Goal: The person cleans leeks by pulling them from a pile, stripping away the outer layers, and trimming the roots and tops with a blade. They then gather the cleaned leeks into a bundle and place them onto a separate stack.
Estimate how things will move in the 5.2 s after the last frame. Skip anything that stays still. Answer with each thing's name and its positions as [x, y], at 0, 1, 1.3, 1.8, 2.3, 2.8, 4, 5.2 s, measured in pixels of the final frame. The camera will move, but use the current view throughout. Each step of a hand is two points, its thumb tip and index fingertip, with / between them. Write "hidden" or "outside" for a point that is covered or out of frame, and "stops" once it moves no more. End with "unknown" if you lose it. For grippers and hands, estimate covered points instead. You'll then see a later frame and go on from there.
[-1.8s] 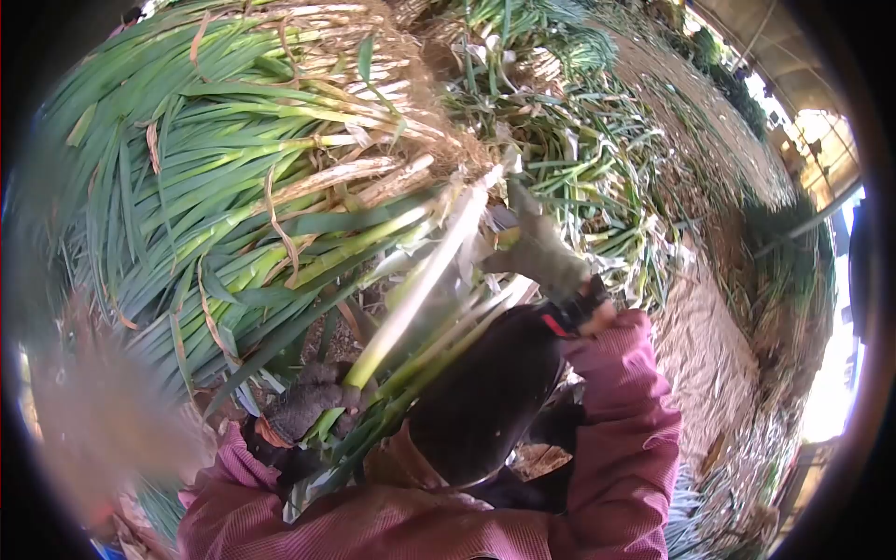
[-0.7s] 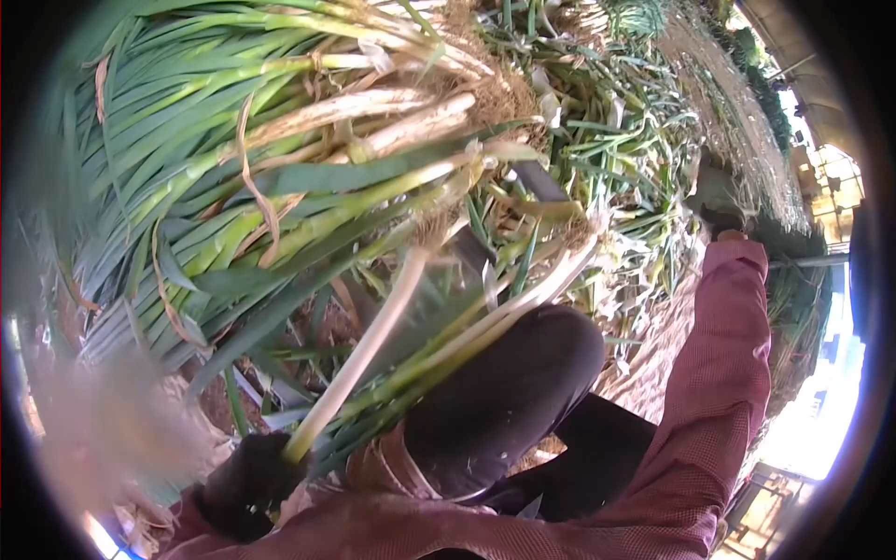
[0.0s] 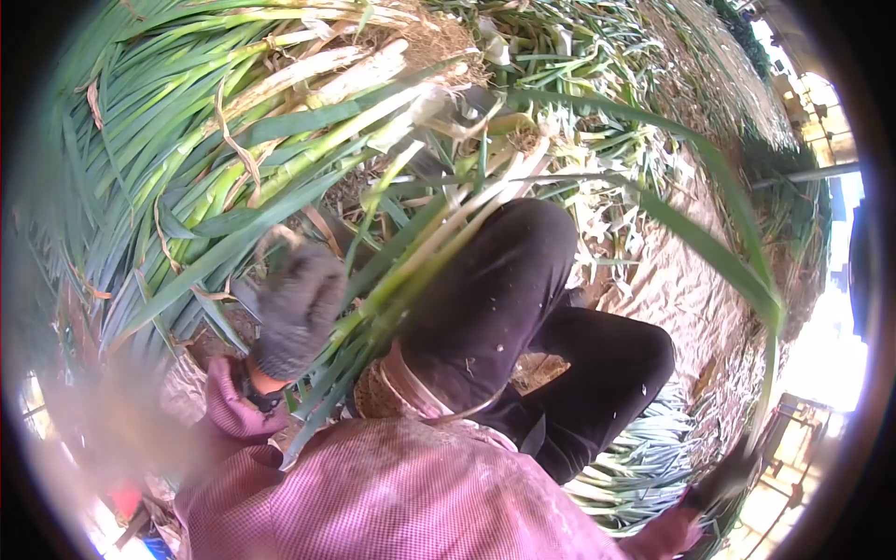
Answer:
leek with brown roots: [424, 273] [424, 273] [424, 273] [447, 245] [470, 255] [399, 301] [575, 559] hidden
slender leek: [350, 157] [356, 181] [373, 176] [363, 171] [368, 195] [368, 195] hidden [252, 109]
left hand: [340, 285]/[338, 265] [356, 204]/[336, 197] [371, 201]/[352, 183] [370, 189]/[359, 174] [488, 274]/[472, 261] [428, 326]/[420, 340] [375, 207]/[365, 201] unknown
right hand: [741, 430]/[752, 427] [662, 466]/[663, 466] [672, 289]/[676, 272] [542, 165]/[535, 146] [564, 167]/[560, 143] [621, 229]/[639, 199] [570, 541]/[575, 551] [307, 373]/[250, 330]

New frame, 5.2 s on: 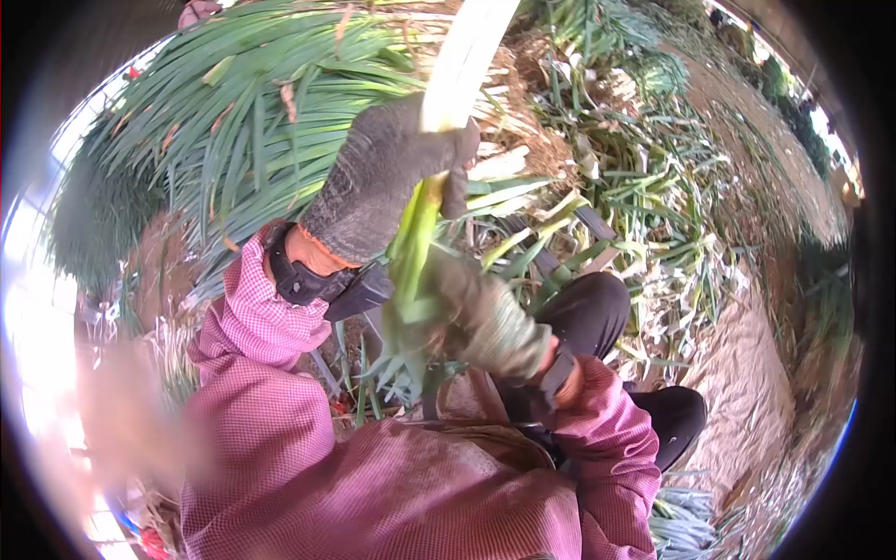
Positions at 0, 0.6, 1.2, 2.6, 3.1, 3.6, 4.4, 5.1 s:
slender leek: [434, 161] [238, 337] [128, 347] hidden hidden hidden hidden hidden
trimming knife: hidden hidden hidden [559, 335] [471, 316] [506, 331] [482, 343] [482, 358]
left hand: [466, 137]/[457, 147] [205, 343]/[195, 336] [125, 352]/[116, 357] [430, 347]/[416, 316] [455, 362]/[455, 363] [450, 349]/[454, 334] [518, 198]/[494, 180] [436, 282]/[440, 275]
right hand: [443, 312]/[429, 263] [658, 314]/[673, 293] [526, 395]/[530, 386] [500, 361]/[512, 336] [457, 381]/[466, 351] [463, 359]/[474, 344] [450, 372]/[456, 362] [456, 402]/[455, 405]

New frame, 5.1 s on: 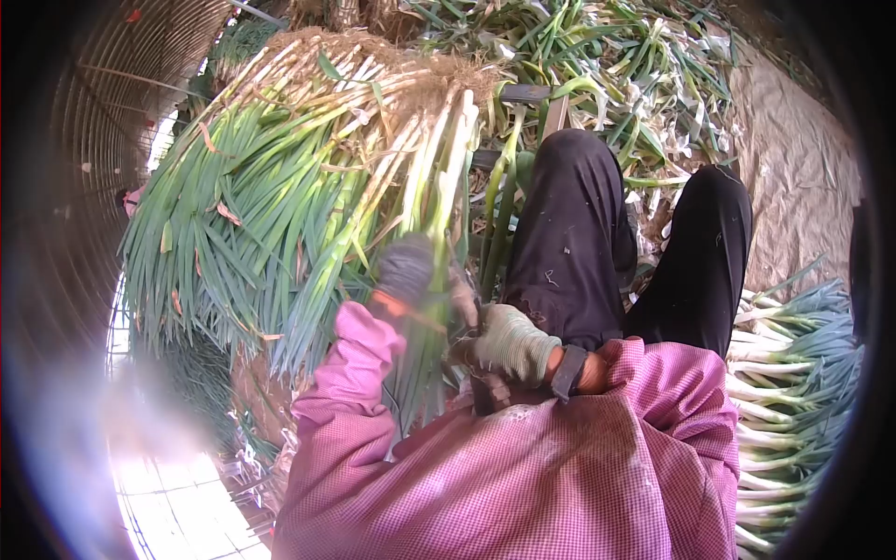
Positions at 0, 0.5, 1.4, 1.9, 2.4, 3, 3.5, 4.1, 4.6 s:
trimming knife: [463, 297] [472, 256] [455, 243] [451, 231] [464, 221] [462, 223] [493, 232] [457, 267] [479, 246]
leek with thin white stalk: hidden hidden [435, 199] [424, 182] [438, 199] [435, 217] [488, 171] [486, 182] [486, 182]
left hand: [416, 254]/[415, 245] [417, 206]/[406, 191] [425, 236]/[420, 234] [446, 232]/[437, 225] [442, 276]/[431, 264] [441, 308]/[452, 291] [477, 203]/[481, 200] [439, 254]/[429, 243] [450, 230]/[431, 204]
right hand: [458, 354]/[471, 355] [457, 298]/[461, 281] [450, 270]/[461, 254] [436, 267]/[444, 252] [444, 256]/[451, 249] [449, 253]/[455, 243] [457, 271]/[474, 258] [442, 308]/[457, 296] [452, 283]/[465, 272]

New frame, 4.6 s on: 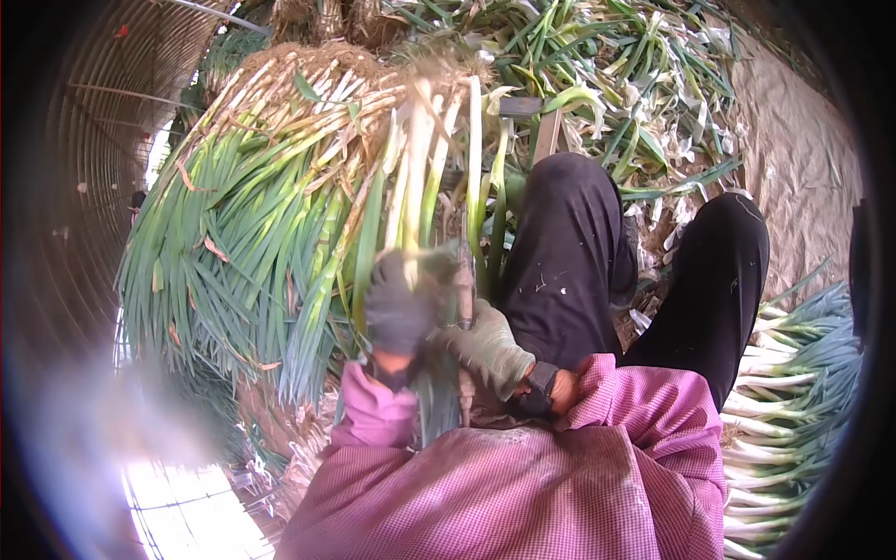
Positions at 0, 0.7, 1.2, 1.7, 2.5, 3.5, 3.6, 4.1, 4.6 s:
trimming knife: [465, 291] [451, 289] [454, 286] [465, 270] [454, 266] [458, 267] [461, 264] [464, 268] [441, 294]
leek with loose white skin: [413, 238] [432, 224] [435, 225] [450, 211] [434, 283] [426, 306] [418, 303] [485, 214] [485, 214]
left hand: [434, 274]/[411, 249] [418, 229]/[407, 227] [376, 180]/[371, 177] [447, 217]/[439, 210] [426, 358]/[431, 347] [407, 360]/[432, 360] [395, 340]/[426, 351] [450, 284]/[455, 268] [422, 242]/[410, 237]
right hand: [436, 334]/[451, 317] [435, 338]/[445, 314] [436, 326]/[450, 311] [438, 311]/[448, 293] [434, 307]/[440, 292] [437, 305]/[444, 295] [439, 303]/[443, 284] [438, 313]/[449, 290] [429, 340]/[441, 330]

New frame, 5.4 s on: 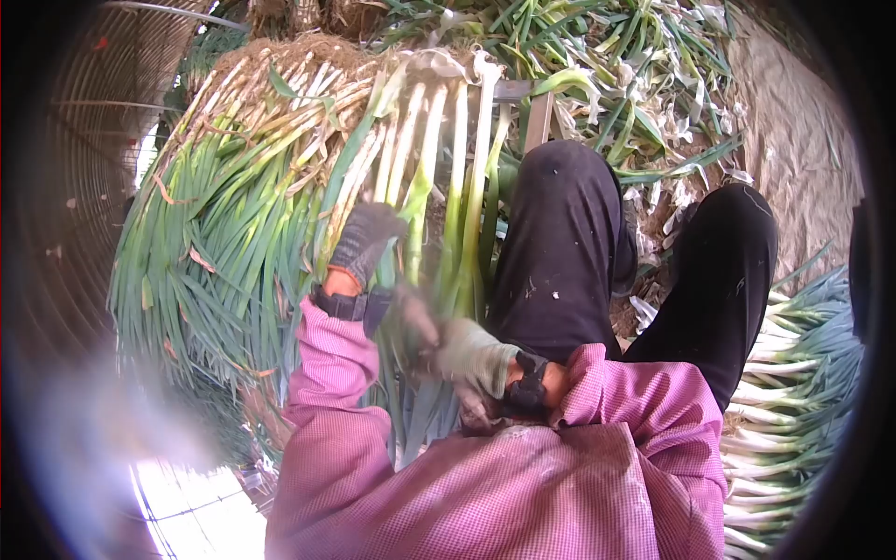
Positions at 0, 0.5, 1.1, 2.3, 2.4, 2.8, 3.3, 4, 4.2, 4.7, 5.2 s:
trimming knife: [421, 318] [454, 274] [440, 272] [448, 265] [440, 273] [434, 265] [478, 259] [415, 321] [413, 320] [416, 309] [420, 305]
thick leek: [414, 238] [414, 227] [411, 269] [415, 281] [415, 282] [410, 284] [441, 244] [459, 235] stops
leek with straight white stalk: hidden hidden hidden hidden hidden [378, 241] [378, 241] [378, 241] [368, 254] [371, 239] [384, 286]
left hand: [387, 226]/[395, 225] [403, 158]/[398, 154] [421, 278]/[425, 272] [426, 316]/[415, 299] [426, 317]/[414, 299] [423, 331]/[418, 310] [446, 273]/[446, 257] [385, 284]/[362, 265] [380, 267]/[365, 244] [381, 254]/[367, 242] [401, 287]/[405, 286]
right hand: [424, 362]/[432, 347] [429, 314]/[435, 282] [422, 320]/[428, 296] [415, 305]/[428, 285] [417, 307]/[429, 288] [420, 290]/[425, 284] [435, 307]/[445, 277] [418, 373]/[424, 357] [416, 371]/[420, 351] [416, 360]/[421, 337] [413, 349]/[421, 327]

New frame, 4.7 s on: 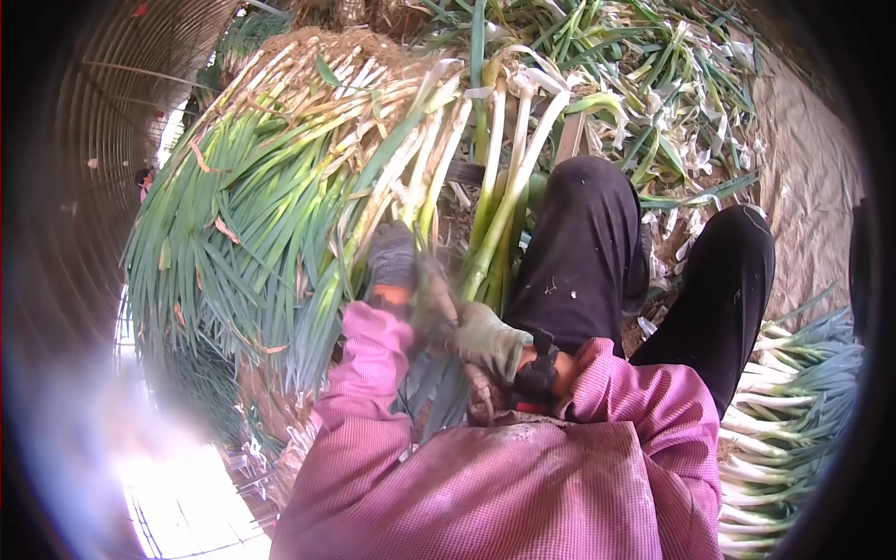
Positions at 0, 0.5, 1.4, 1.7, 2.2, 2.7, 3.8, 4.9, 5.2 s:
trimming knife: [441, 297] [445, 293] [439, 255] [439, 252] [434, 291] [476, 255] [452, 274] [445, 233] [451, 238]
leek with straight white stalk: [407, 224] [419, 266] [409, 280] [413, 278] [384, 293] [431, 287] [453, 225] stops
leek with pale green stalk: [426, 220] [426, 220] [426, 220] [426, 220] [426, 220] hidden [414, 235] [406, 243] [407, 243]
left hand: [408, 245]/[397, 231] [426, 277]/[429, 277] [433, 339]/[403, 313] [427, 350]/[406, 321] [402, 322]/[406, 312] [437, 324]/[440, 320] [423, 264]/[413, 250] [436, 316]/[416, 289] [432, 310]/[420, 307]
right hand: [435, 345]/[441, 325] [434, 333]/[442, 315] [425, 280]/[434, 280] [423, 271]/[436, 269] [430, 319]/[437, 308] [449, 305]/[459, 280] [428, 316]/[436, 305] [432, 244]/[432, 249] [439, 252]/[430, 264]

